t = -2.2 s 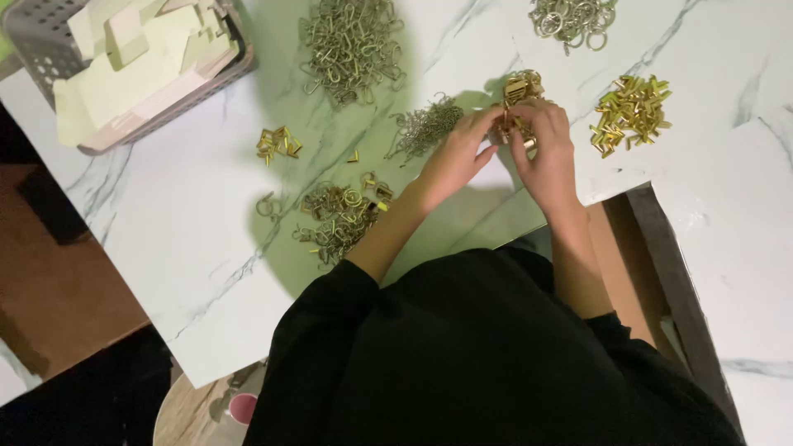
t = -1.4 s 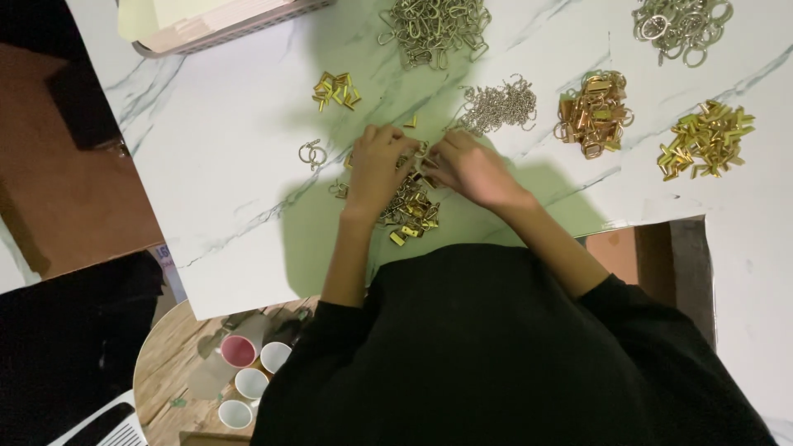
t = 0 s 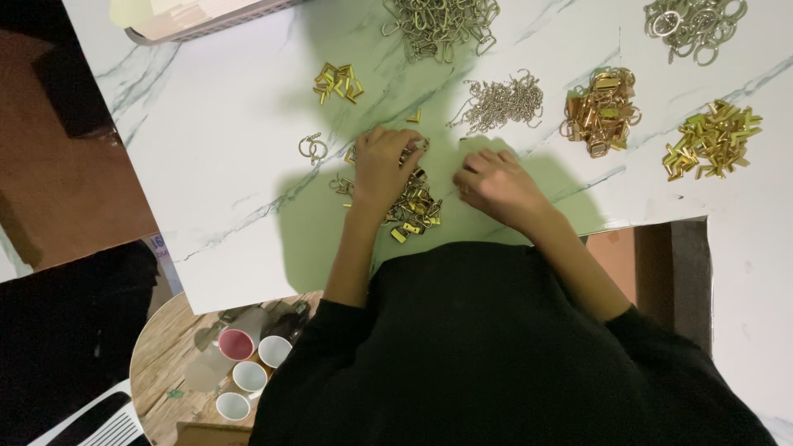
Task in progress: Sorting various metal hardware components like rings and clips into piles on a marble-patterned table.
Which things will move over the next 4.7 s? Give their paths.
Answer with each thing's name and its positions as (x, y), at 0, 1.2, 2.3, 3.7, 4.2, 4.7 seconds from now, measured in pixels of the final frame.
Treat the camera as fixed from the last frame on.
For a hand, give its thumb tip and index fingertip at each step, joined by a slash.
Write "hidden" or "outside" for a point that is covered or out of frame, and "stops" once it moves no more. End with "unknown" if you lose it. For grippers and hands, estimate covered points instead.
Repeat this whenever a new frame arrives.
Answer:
silver snap hook: hidden hidden hidden hidden (386, 159) (429, 113)
gold corner piece: (414, 118) (367, 103) hidden hidden hidden hidden
left hand: (422, 155)/(418, 142) (382, 119)/(375, 106) (383, 141)/(379, 132) (381, 169)/(377, 149) (379, 164)/(377, 148) (389, 167)/(384, 150)
right hand: (463, 196)/(461, 182) (432, 146)/(440, 142) (407, 141)/(406, 125) (394, 170)/(392, 157) (395, 162)/(396, 153) (432, 96)/(432, 87)

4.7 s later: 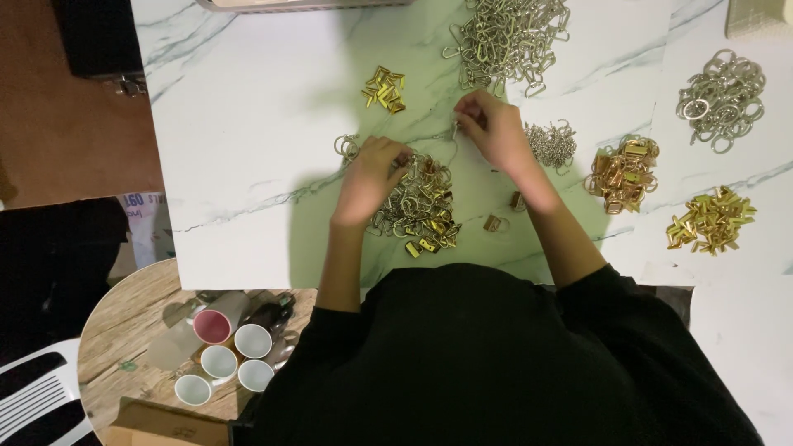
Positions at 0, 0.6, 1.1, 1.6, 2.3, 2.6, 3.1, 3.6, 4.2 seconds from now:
silver snap hook: (455, 131) (457, 120) (459, 109) (459, 109) (458, 111) (447, 91) stops
small silver chain: hidden hidden hidden hidden hidden hidden hidden (443, 147) (470, 155)
left hand: (407, 172)/(407, 154) (402, 136)/(404, 121) (386, 133)/(388, 109) (393, 161)/(392, 147) (416, 161)/(412, 146) (412, 164)/(408, 155) (413, 165)/(405, 150) (417, 160)/(417, 146) (416, 157)/(414, 142)
right hand: (461, 117)/(463, 108) (450, 131)/(449, 120) (410, 170)/(406, 152) (410, 162)/(406, 149) (469, 114)/(465, 106) (441, 145)/(433, 137) (437, 150)/(437, 139) (458, 158)/(452, 150) (477, 163)/(475, 150)

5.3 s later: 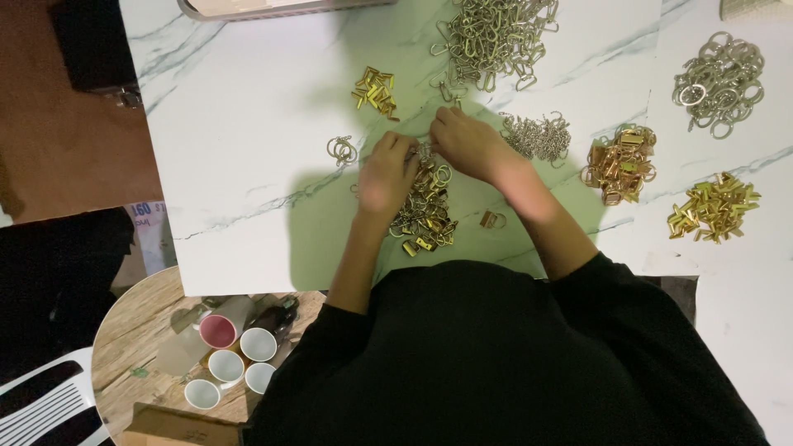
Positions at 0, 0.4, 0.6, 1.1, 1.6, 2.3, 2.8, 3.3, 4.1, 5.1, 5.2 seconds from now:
silver snap hook: (445, 92) (445, 92) (445, 92) (445, 92) (445, 92) (468, 73) hidden hidden hidden hidden hidden
silver snap hook: hidden hidden hidden (423, 154) (435, 137) (464, 84) hidden hidden hidden hidden hidden
silver key ring: hidden hidden hidden (456, 176) (456, 176) (456, 176) (456, 176) (448, 172) (399, 155) (365, 146) (365, 146)
left hand: (417, 159)/(414, 146) (431, 157)/(430, 145) (427, 158)/(425, 143) (417, 172)/(415, 163) (423, 160)/(419, 144) (460, 97)/(450, 44) (445, 105)/(440, 64) (426, 186)/(420, 175) (380, 162)/(383, 148) (372, 179)/(368, 170) (377, 176)/(369, 171)
right hand: (434, 148)/(441, 138) (476, 136)/(486, 131) (502, 129)/(508, 120) (432, 151)/(429, 145) (463, 115)/(469, 101) (473, 95)/(477, 56) (463, 137)/(458, 115) (453, 170)/(456, 161) (413, 150)/(410, 141) (385, 180)/(381, 169) (388, 179)/(385, 168)

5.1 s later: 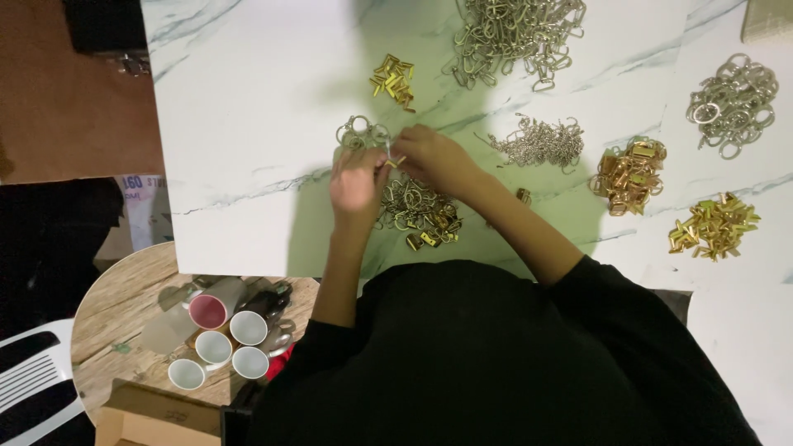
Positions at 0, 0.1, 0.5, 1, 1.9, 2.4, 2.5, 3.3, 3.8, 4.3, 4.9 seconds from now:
gold corner piece: (395, 162) (397, 159) (410, 114) (417, 99) (417, 99) (417, 99) (417, 99) hidden hidden hidden hidden
left hand: (387, 164)/(384, 155) (391, 163)/(385, 157) (410, 128)/(403, 129) (405, 143)/(402, 139) (435, 145)/(428, 141) (448, 158)/(447, 119) (447, 155)/(447, 119) (452, 144)/(452, 103) (471, 107)/(469, 60) (480, 77)/(478, 30) (454, 177)/(448, 162)
right hand: (399, 167)/(397, 156) (402, 167)/(401, 155) (419, 125)/(420, 114) (423, 176)/(413, 164) (459, 132)/(461, 129) (461, 147)/(450, 130) (463, 139)/(453, 125) (469, 104)/(473, 89) (494, 115)/(498, 86) (496, 86)/(505, 65) (467, 178)/(471, 169)

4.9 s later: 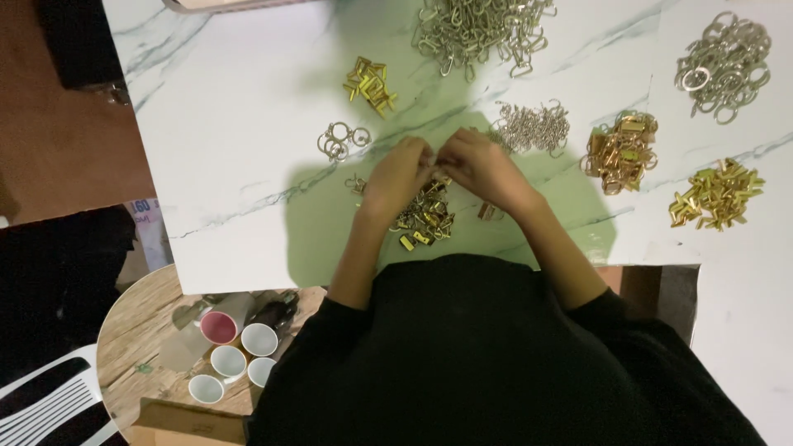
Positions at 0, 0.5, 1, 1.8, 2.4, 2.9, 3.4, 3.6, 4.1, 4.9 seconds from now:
copper clamp with ring: (440, 164) (438, 169) (438, 203) stops
gold corner piece: hidden hidden hidden hidden hidden (406, 159) (369, 105) (375, 103) stops
left hand: (433, 169)/(426, 155) (433, 163)/(428, 156) (433, 169)/(432, 165) (425, 181)/(434, 160) (417, 171)/(416, 165) (399, 170)/(397, 151) (376, 125)/(371, 115) (377, 130)/(373, 122) (401, 185)/(398, 179) (407, 156)/(401, 151)
right hand: (445, 169)/(447, 159) (450, 179)/(454, 166) (480, 192)/(470, 176) (483, 191)/(480, 187) (460, 206)/(459, 201) (414, 162)/(410, 154) (386, 127)/(381, 112) (397, 165)/(395, 163) (429, 183)/(429, 174) (430, 163)/(435, 154)

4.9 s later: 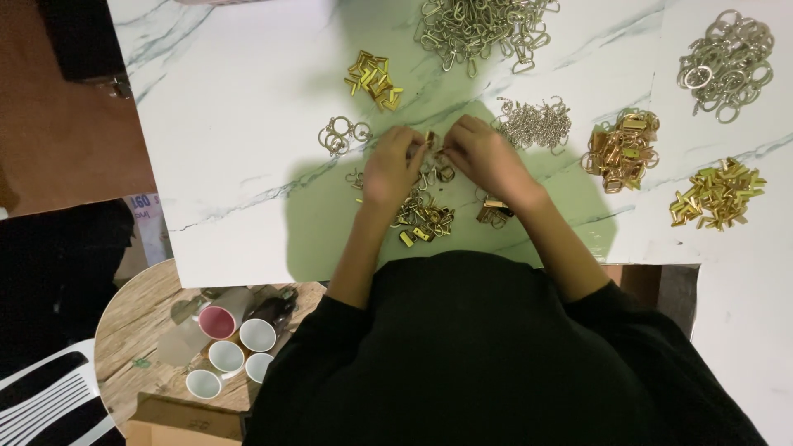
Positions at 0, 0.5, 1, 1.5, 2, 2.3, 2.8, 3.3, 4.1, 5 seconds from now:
gold corner piece: hidden (448, 138) (460, 132) (460, 132) (434, 117) (418, 108) (392, 94) hidden hidden hidden
silver key ring: hidden (449, 160) (455, 160) (454, 167) (382, 131) (356, 126) hidden hidden hidden hidden
left hand: (424, 147)/(418, 142) (435, 142)/(438, 135) (450, 157)/(448, 140) (455, 166)/(450, 157) (379, 131)/(374, 128) (344, 134)/(337, 129) (398, 153)/(398, 138) (380, 110)/(351, 59) (369, 137)/(361, 123) (423, 148)/(420, 141)
right hand: (447, 154)/(453, 145) (461, 145)/(460, 140) (498, 188)/(505, 176) (477, 163)/(477, 155) (437, 160)/(429, 136) (416, 155)/(409, 134) (411, 131)/(393, 93) (401, 103)/(391, 53) (418, 155)/(407, 139) (439, 169)/(432, 142)

